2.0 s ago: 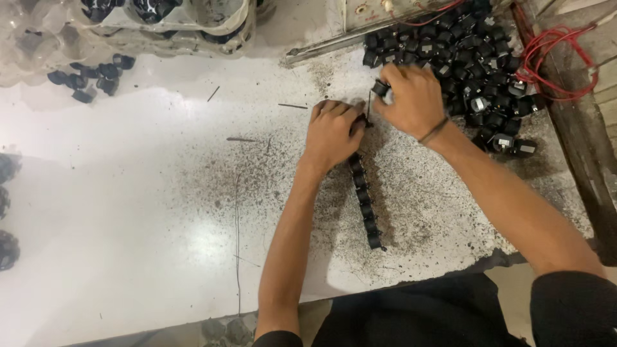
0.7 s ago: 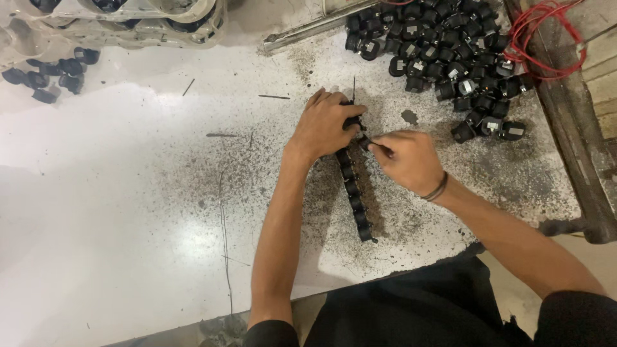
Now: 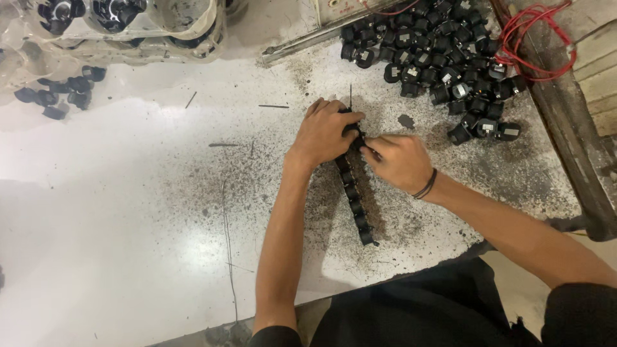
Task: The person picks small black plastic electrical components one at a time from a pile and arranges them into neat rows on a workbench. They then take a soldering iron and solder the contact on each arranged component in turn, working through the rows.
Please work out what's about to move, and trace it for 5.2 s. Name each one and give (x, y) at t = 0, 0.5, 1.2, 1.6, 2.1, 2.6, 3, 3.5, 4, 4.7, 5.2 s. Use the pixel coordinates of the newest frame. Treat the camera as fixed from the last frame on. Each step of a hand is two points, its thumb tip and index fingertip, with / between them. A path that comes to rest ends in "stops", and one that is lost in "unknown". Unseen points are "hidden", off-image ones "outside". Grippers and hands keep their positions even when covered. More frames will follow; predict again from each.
black plastic component: hidden (385, 129) hidden hidden (371, 154) stops
black plastic component: hidden hidden (398, 158) (377, 169) stops
black plastic component: hidden hidden hidden hidden (416, 131) (384, 183) hidden hidden hidden (384, 183) (384, 183)
black plastic component: hidden hidden hidden hidden hidden hidden hidden (421, 131) (388, 198) hidden hidden
black plastic component: hidden hidden hidden hidden hidden hidden hidden hidden hidden (473, 132) (449, 176)
left hand: (351, 134)/(362, 116) (359, 151)/(366, 114) (366, 169)/(368, 113) (371, 168)/(371, 114) (376, 179)/(376, 171) (378, 176)/(379, 170) (381, 195)/(382, 184) (383, 192)/(387, 183) (379, 195)/(386, 183) (390, 207)/(392, 203) (396, 220)/(397, 216)
right hand: (365, 152)/(369, 148) (402, 131)/(395, 127) (394, 170)/(402, 162) (393, 132)/(399, 135) (433, 148)/(414, 132) (390, 197)/(394, 191) (419, 91)/(425, 81) (425, 140)/(417, 128) (393, 196)/(398, 191) (402, 233)/(408, 226) (439, 189)/(458, 181)

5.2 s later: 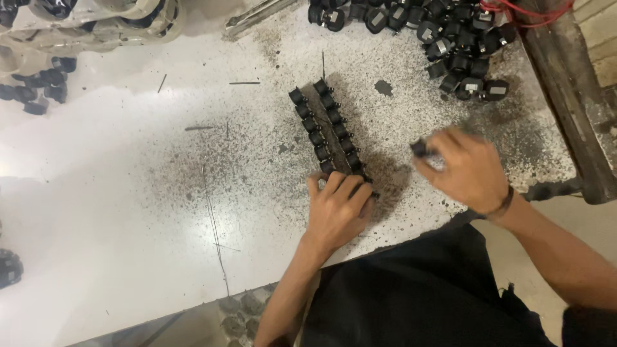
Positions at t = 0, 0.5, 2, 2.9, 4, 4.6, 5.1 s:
black plastic component: (420, 148) (373, 205) stops
left hand: (366, 197)/(365, 193) (361, 193)/(363, 190) (321, 90)/(323, 69) (340, 78)/(347, 63) (354, 118)/(358, 75) (357, 110)/(360, 78) (368, 126)/(360, 59)
right hand: (411, 162)/(429, 153) (378, 218)/(387, 210) (369, 93)/(369, 92) (346, 100)/(354, 95) (386, 107)/(385, 86) (370, 132)/(372, 122) (392, 67)/(395, 48)

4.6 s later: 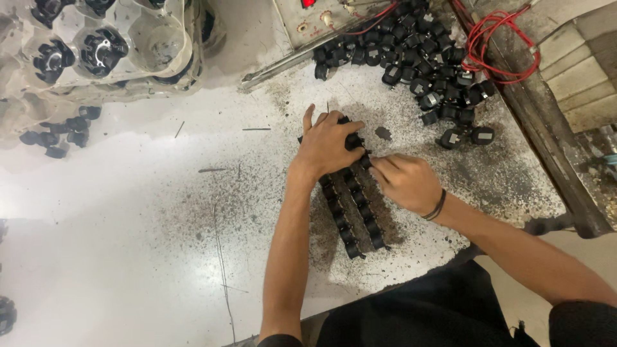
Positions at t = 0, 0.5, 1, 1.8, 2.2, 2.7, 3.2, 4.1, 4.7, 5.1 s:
black plastic component: hidden hidden hidden (403, 179) (387, 200) (384, 193) (415, 189) (317, 200) (80, 290) (72, 293)
black plastic component: hidden hidden (435, 139) (435, 139) (435, 139) (435, 139) (435, 139) (435, 139) (428, 156) (386, 190)
left hand: (360, 155)/(362, 127) (371, 169)/(362, 111) (370, 171)/(363, 118) (375, 180)/(376, 175) (376, 179)/(376, 175) (376, 178)/(377, 174) (376, 178)/(377, 174) (322, 208)/(316, 191) (97, 275)/(54, 271) (375, 184)/(375, 176)
right hand: (374, 174)/(375, 165) (391, 118)/(392, 102) (383, 178)/(391, 180) (417, 189)/(406, 174) (394, 203)/(395, 197) (392, 203)/(393, 198) (438, 189)/(427, 176) (428, 180)/(421, 171) (438, 162)/(430, 153) (394, 197)/(397, 192)

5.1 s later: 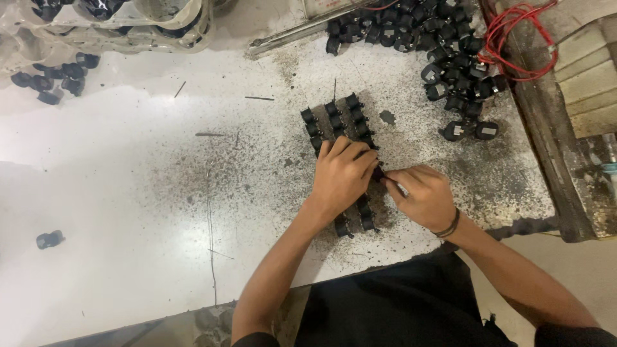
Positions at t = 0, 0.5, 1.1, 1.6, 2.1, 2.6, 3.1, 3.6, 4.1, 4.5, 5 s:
black plastic component: (453, 131) (428, 151) hidden hidden hidden (382, 187) stops
black plastic component: hidden hidden hidden (411, 175) (386, 202) stops
black plastic component: hidden hidden hidden (454, 117) (454, 117) (395, 227) (393, 222) (390, 217) stops
black plastic component: (487, 130) (487, 130) (487, 130) (487, 130) (487, 130) (487, 130) (486, 136) (403, 124) hidden hidden hidden
black plastic component: hidden hidden hidden hidden hidden hidden hidden hidden (415, 90) (378, 105) hidden
left hand: (369, 167)/(370, 159) (374, 182)/(377, 173) (374, 180)/(377, 174) (380, 195)/(385, 187) (378, 196)/(383, 189) (385, 213)/(388, 205) (390, 226)/(391, 218) (354, 111)/(354, 98) (371, 96)/(379, 79) (369, 98)/(378, 86) (375, 115)/(384, 93)
right hand: (386, 182)/(389, 177) (443, 165)/(431, 146) (419, 137)/(422, 126) (407, 186)/(411, 162) (404, 174)/(415, 170) (405, 233)/(409, 227) (479, 151)/(474, 129) (420, 129)/(405, 114) (428, 102)/(412, 90) (380, 106)/(393, 111) (415, 132)/(406, 117)

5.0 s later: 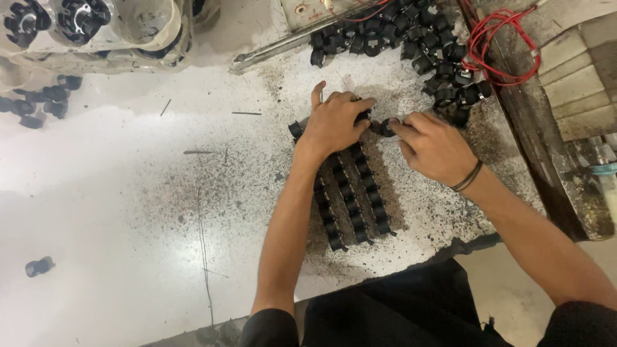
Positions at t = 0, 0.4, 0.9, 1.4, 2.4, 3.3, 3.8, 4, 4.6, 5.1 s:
black plastic component: (386, 127) (373, 133) hidden hidden hidden (374, 131) stops
black plastic component: hidden hidden hidden (414, 95) hidden (386, 159) stops
black plastic component: hidden hidden hidden hidden (414, 150) hidden hidden (391, 173) stops
black plastic component: hidden hidden hidden hidden (447, 127) (425, 175) (397, 188) stops
black plastic component: hidden hidden hidden hidden hidden hidden hidden (450, 121) (414, 205) hidden
left hand: (365, 125)/(372, 103) (364, 124)/(372, 107) (371, 141)/(375, 107) (375, 156)/(371, 104) (384, 170)/(382, 95) (390, 184)/(384, 178) (386, 183)/(390, 179) (398, 198)/(398, 190) (393, 197)/(396, 191) (394, 208)/(398, 206)
right hand: (405, 141)/(395, 126) (384, 134)/(390, 133) (386, 163)/(394, 163) (413, 102)/(419, 88) (433, 158)/(417, 137) (439, 186)/(431, 173) (460, 123)/(467, 101) (456, 133)/(452, 119) (422, 213)/(428, 210) (460, 129)/(478, 114)

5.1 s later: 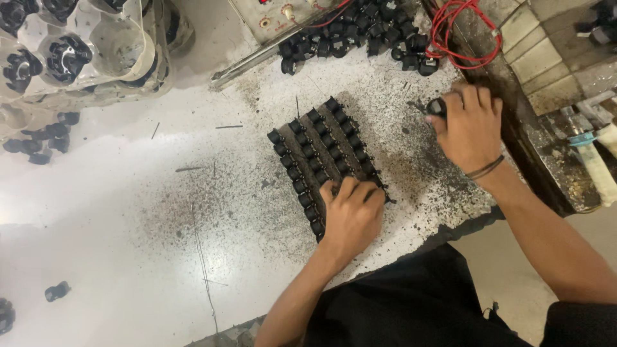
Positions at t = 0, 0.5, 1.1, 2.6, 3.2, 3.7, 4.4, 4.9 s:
black plastic component: (437, 108) (392, 211) hidden (390, 212) stops
black plastic component: (428, 66) (428, 66) (433, 79) (354, 101) hidden hidden hidden hidden
black plastic component: hidden hidden hidden hidden (372, 129) (363, 116) hidden hidden
black plastic component: hidden hidden hidden hidden hidden (406, 103) (368, 126) (368, 126)
black plastic component: hidden hidden hidden hidden hidden hidden (408, 100) (399, 148)
left hand: (376, 201)/(378, 199) (383, 204)/(385, 198) (391, 218)/(391, 215) (356, 98)/(363, 87) (362, 115)/(368, 96) (366, 131)/(370, 96) (376, 147)/(372, 88) (376, 143)/(368, 91)
right hand: (432, 116)/(446, 100) (405, 224)/(401, 213) (431, 91)/(436, 81) (369, 124)/(365, 111) (378, 135)/(386, 127) (404, 102)/(406, 96) (400, 103)/(403, 89) (415, 151)/(402, 136)

